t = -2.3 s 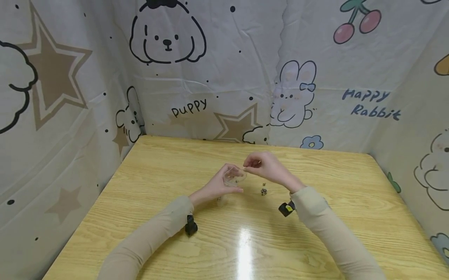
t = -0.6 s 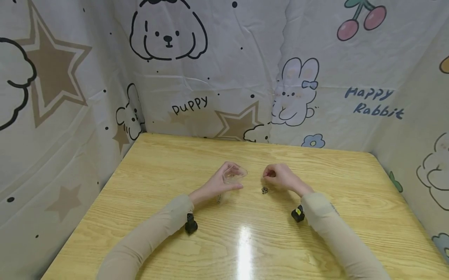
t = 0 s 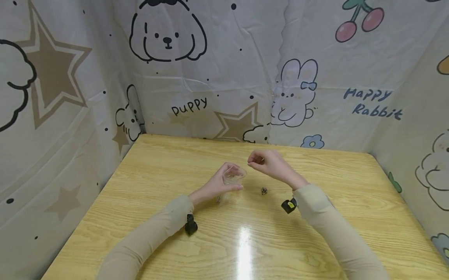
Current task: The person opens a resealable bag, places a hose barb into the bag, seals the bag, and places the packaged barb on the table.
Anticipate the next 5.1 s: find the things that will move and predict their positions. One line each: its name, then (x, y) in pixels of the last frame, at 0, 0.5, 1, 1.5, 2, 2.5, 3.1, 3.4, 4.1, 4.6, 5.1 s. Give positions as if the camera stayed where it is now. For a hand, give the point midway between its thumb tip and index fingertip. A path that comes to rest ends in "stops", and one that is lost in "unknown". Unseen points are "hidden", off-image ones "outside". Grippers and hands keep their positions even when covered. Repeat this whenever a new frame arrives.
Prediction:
small metal hose barb: hidden hidden hidden hidden hidden hidden (266, 189) (265, 181) (241, 169) hidden hidden
right hand: (247, 164) (235, 169) (241, 166) (259, 174) (266, 186) (264, 189) (265, 188) (264, 180) (242, 169) (238, 171) (252, 171)

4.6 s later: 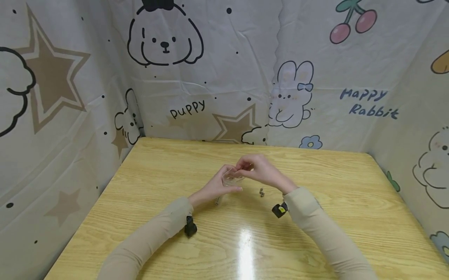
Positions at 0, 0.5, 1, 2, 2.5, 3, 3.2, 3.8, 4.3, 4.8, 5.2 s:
small metal hose barb: hidden hidden hidden (260, 190) (255, 175) hidden hidden hidden hidden hidden hidden
right hand: (236, 172) (250, 172) (260, 184) (260, 188) (255, 175) (236, 172) (232, 174) (248, 173) (263, 184) (263, 192) (262, 192)

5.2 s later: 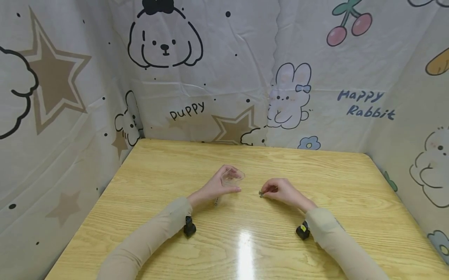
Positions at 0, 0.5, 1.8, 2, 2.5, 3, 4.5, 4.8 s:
small metal hose barb: hidden (261, 195) (262, 189) (258, 182) (245, 172) hidden hidden hidden
right hand: (261, 192) (260, 194) (261, 188) (257, 181) (245, 171) (235, 173) (258, 190) (257, 191)

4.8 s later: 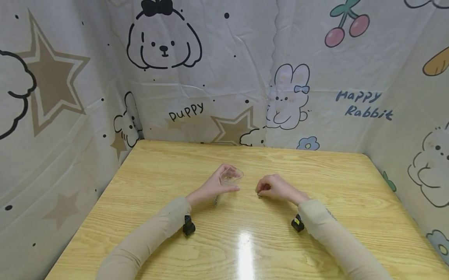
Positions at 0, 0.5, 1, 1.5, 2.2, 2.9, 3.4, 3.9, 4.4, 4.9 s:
small metal hose barb: hidden (257, 193) (254, 181) (244, 172) hidden hidden hidden hidden hidden hidden
small metal hose barb: (260, 197) (260, 197) (260, 197) (260, 197) (260, 197) (260, 197) (260, 197) (259, 197) (258, 189) (248, 173)
right hand: (256, 191) (256, 192) (253, 181) (245, 172) (236, 172) (251, 178) (258, 194) (258, 196) (257, 188) (248, 172)

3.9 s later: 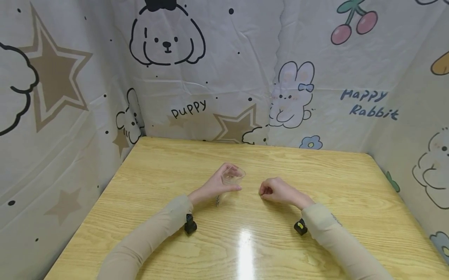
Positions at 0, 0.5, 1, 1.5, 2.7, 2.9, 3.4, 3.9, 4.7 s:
small metal hose barb: (261, 196) (260, 188) (251, 172) hidden hidden hidden hidden hidden hidden
right hand: (261, 194) (259, 186) (250, 170) (235, 170) (245, 172) (244, 173) (245, 174) (247, 169) (245, 169)

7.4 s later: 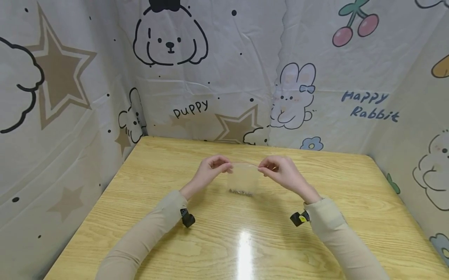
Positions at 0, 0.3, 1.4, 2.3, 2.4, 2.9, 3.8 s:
left hand: (230, 164) (233, 165) (237, 166) (242, 167) (242, 167) (240, 166) (233, 166)
right hand: (257, 169) (257, 169) (252, 168) (246, 167) (246, 167) (247, 167) (255, 167)

